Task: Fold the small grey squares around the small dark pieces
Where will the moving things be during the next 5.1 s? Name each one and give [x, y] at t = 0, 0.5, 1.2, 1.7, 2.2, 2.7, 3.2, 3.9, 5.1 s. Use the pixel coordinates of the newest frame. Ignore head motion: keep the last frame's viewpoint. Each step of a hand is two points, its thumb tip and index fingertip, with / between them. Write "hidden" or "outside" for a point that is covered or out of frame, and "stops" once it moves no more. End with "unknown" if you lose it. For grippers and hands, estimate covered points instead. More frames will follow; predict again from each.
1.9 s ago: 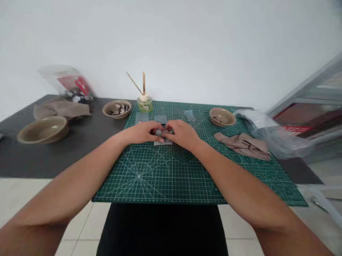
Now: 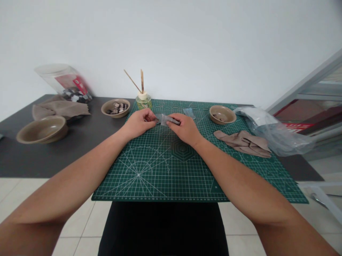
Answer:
left hand: [157, 124]/[154, 121] [161, 126]/[156, 123] [162, 124]/[157, 122] [163, 123]/[158, 124] [164, 123]/[158, 124] [163, 122]/[157, 125] [163, 127]/[158, 121] [164, 130]/[160, 123] [163, 128]/[162, 120]
right hand: [167, 123]/[163, 122] [163, 124]/[154, 118] [164, 124]/[156, 118] [162, 123]/[157, 121] [160, 125]/[160, 125] [161, 126]/[161, 127] [165, 123]/[166, 123] [162, 127]/[164, 125] [163, 126]/[164, 126]

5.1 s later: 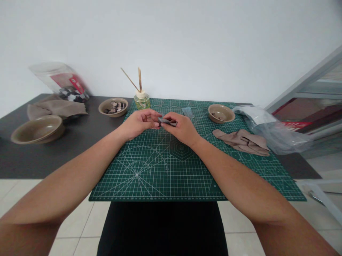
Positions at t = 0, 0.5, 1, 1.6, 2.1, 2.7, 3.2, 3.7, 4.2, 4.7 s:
grey-brown sandpaper square: [167, 122] [164, 123] [160, 122] [180, 109] [185, 107] [170, 112] [174, 114] stops
left hand: [161, 127]/[160, 119] [160, 126]/[156, 121] [160, 125]/[155, 122] [158, 120]/[152, 116] [156, 120]/[151, 117] stops
right hand: [161, 125]/[163, 125] [163, 125]/[157, 121] [161, 126]/[155, 119] [179, 108]/[184, 105] [184, 108]/[185, 109] [174, 116]/[172, 113] [181, 116]/[177, 105] [185, 115]/[187, 110] [189, 115]/[193, 112] [173, 120]/[171, 112]

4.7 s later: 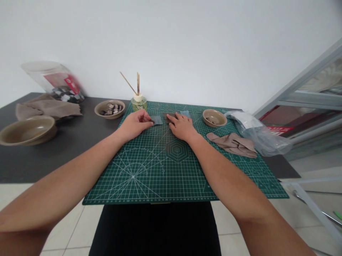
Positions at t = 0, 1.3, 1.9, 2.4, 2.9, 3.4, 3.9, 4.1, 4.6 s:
grey-brown sandpaper square: [170, 118] [178, 118] stops
left hand: [155, 125]/[149, 122] [144, 120]/[143, 119] [143, 120]/[142, 119] [154, 125]/[155, 122] [157, 128]/[154, 125] [156, 128]/[153, 126] [156, 125]/[152, 124] stops
right hand: [169, 123]/[168, 115] [151, 125]/[151, 118] [165, 114]/[165, 114] [158, 125]/[157, 123] [161, 122]/[155, 119] [159, 128]/[150, 121] [158, 128]/[148, 119] stops

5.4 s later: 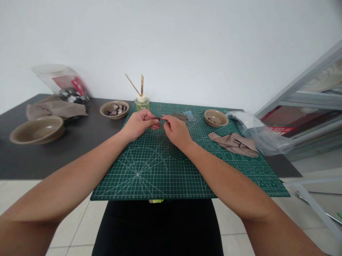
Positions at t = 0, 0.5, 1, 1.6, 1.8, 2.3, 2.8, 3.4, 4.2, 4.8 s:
grey sandpaper square: [164, 122] [165, 123] [165, 123] [164, 124] [164, 124] [164, 125] [167, 120] [157, 125] stops
right hand: [166, 123]/[158, 119] [159, 125]/[157, 125] [159, 126]/[159, 126] [160, 130]/[159, 129] [160, 131]/[159, 130] [159, 132]/[159, 131] [167, 122]/[163, 115] [161, 127]/[152, 119] [163, 126]/[154, 116] [164, 125]/[154, 116]

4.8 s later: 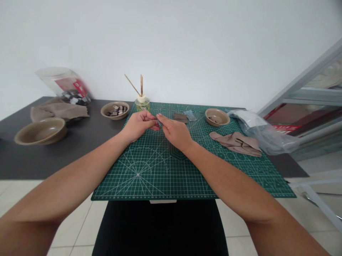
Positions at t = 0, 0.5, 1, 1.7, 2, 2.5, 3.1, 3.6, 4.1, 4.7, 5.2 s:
grey sandpaper square: [160, 123] [157, 123] [157, 124] [157, 124] [158, 123] [160, 121] [159, 121] [159, 121] [159, 121] [167, 118] [168, 122]
right hand: [164, 125]/[154, 116] [162, 127]/[151, 118] [161, 127]/[152, 118] [162, 127]/[152, 117] [162, 127]/[152, 116] [164, 125]/[154, 115] [164, 125]/[154, 115] [164, 125]/[154, 115] [164, 125]/[154, 115] [165, 119]/[159, 115] [162, 123]/[159, 121]

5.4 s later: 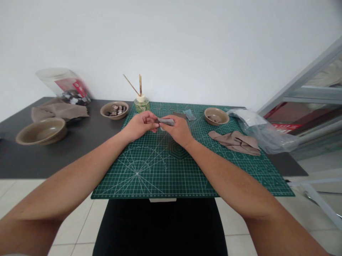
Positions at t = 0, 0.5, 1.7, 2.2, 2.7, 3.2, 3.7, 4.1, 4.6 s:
right hand: [160, 124]/[159, 121] [158, 125]/[160, 125] [157, 125]/[160, 128] [157, 125]/[159, 126] [156, 126]/[160, 127] [157, 126]/[160, 127] [157, 126]/[161, 128] [157, 125]/[157, 124] [157, 126]/[157, 124]

